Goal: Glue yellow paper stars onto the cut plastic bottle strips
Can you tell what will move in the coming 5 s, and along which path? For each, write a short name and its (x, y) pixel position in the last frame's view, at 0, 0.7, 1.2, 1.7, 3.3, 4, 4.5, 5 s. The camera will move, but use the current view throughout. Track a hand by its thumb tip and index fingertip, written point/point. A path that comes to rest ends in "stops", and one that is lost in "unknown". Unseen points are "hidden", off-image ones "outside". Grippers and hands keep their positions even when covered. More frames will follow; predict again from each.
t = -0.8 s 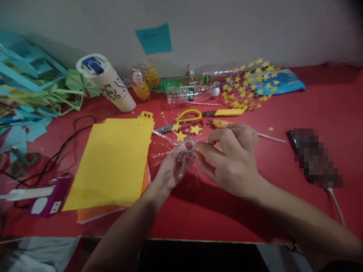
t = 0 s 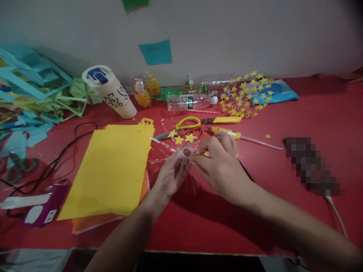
right hand: (194, 157)/(194, 163) (211, 167)/(203, 168) (197, 160)/(197, 162) (194, 153)/(198, 161) (193, 161)/(193, 153) (192, 159)/(197, 166) (203, 167)/(197, 163) (195, 161)/(197, 165)

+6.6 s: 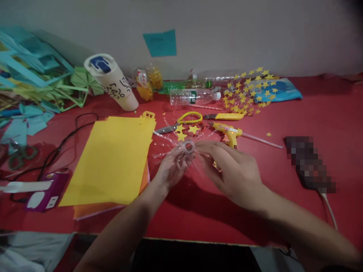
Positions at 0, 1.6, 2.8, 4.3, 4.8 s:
right hand: (204, 157)/(195, 154) (203, 155)/(191, 153) (198, 154)/(197, 156) (197, 150)/(198, 156) (196, 154)/(194, 154)

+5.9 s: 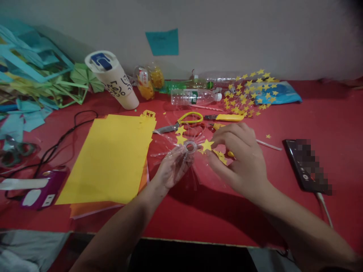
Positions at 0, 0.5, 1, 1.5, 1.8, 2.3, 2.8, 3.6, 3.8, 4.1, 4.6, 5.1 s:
clear plastic bottle top cut into strips: (190, 147) (190, 147) (189, 146) (185, 143) (184, 143) (179, 152) stops
small yellow paper star: hidden hidden hidden hidden hidden hidden hidden hidden hidden (216, 148) (194, 172) (195, 168)
left hand: (187, 149)/(185, 147) (186, 148)/(185, 146) (185, 147)/(187, 145) (181, 145)/(182, 135) (180, 143)/(181, 130) (162, 174)/(163, 151) (162, 164)/(161, 155) (157, 156)/(154, 158) (141, 145)/(140, 144) (174, 162)/(175, 164) (194, 171)/(201, 175) (196, 169)/(196, 180)
right hand: (208, 147)/(210, 152) (202, 153)/(203, 155) (206, 154)/(204, 158) (204, 136)/(204, 122) (206, 135)/(201, 122) (199, 145)/(189, 136) (217, 140)/(213, 137) (206, 154)/(207, 156) (208, 152)/(208, 159) (218, 147)/(215, 151) (203, 180)/(189, 177) (200, 167)/(196, 172)

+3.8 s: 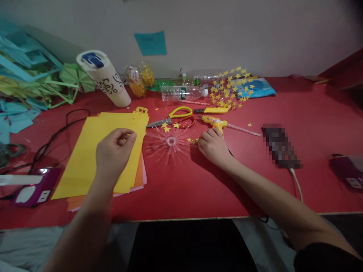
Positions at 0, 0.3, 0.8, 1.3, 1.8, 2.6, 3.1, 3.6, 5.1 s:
yellow hot glue gun: (216, 123) (216, 123) (216, 123) (216, 123) (215, 125) (215, 124) (206, 146) (203, 147) (234, 114)
small yellow paper star: hidden (203, 135) (183, 152) (184, 149) (168, 138) (165, 132) (164, 134) (166, 136) (164, 130)
left hand: (136, 134)/(134, 135) (165, 143)/(167, 147) (183, 150)/(190, 155) (185, 150)/(186, 159) (166, 140)/(166, 149) (163, 135)/(166, 138) (161, 136)/(161, 141) (164, 138)/(165, 140) (161, 135)/(163, 138)
right hand: (198, 141)/(199, 148) (205, 134)/(203, 138) (192, 157)/(179, 155) (188, 147)/(185, 152) (215, 125)/(227, 132) (213, 140)/(209, 135) (191, 154)/(202, 162) (188, 155)/(200, 162) (217, 127)/(223, 121)

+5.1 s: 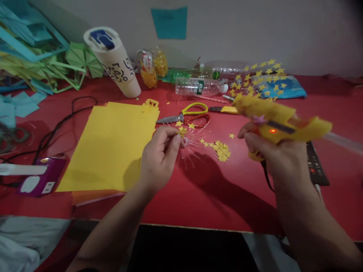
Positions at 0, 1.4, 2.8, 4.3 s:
clear plastic bottle top cut into strips: (184, 142) (184, 142) (191, 139) (191, 136)
yellow hot glue gun: (276, 121) (225, 122) stops
small yellow paper star: (182, 131) (203, 150) (197, 140) (194, 142)
left hand: (179, 137)/(181, 141) (204, 151)/(200, 158) (190, 138)/(190, 135) (186, 141)/(195, 139)
right hand: (246, 133)/(254, 126) (210, 150)/(208, 154) (203, 140)/(201, 142) (198, 140)/(197, 144)

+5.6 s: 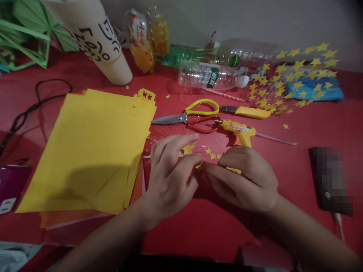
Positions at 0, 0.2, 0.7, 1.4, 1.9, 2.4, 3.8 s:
clear plastic bottle top cut into strips: (196, 156) (196, 157) (196, 158) (190, 163) (191, 163) (188, 161) (186, 157)
small yellow paper star: (200, 165) (198, 163) (198, 161) (198, 159) (199, 157) (190, 148) (187, 141)
left hand: (190, 163)/(202, 161) (192, 161)/(200, 160) (191, 159)/(199, 156) (191, 164)/(201, 151) (195, 171)/(204, 154) (185, 166)/(196, 156) (151, 134)/(154, 136)
right hand: (211, 172)/(205, 170) (212, 172)/(203, 169) (218, 164)/(208, 162) (208, 166)/(194, 161) (215, 166)/(202, 158) (206, 163)/(197, 158) (193, 172)/(200, 168)

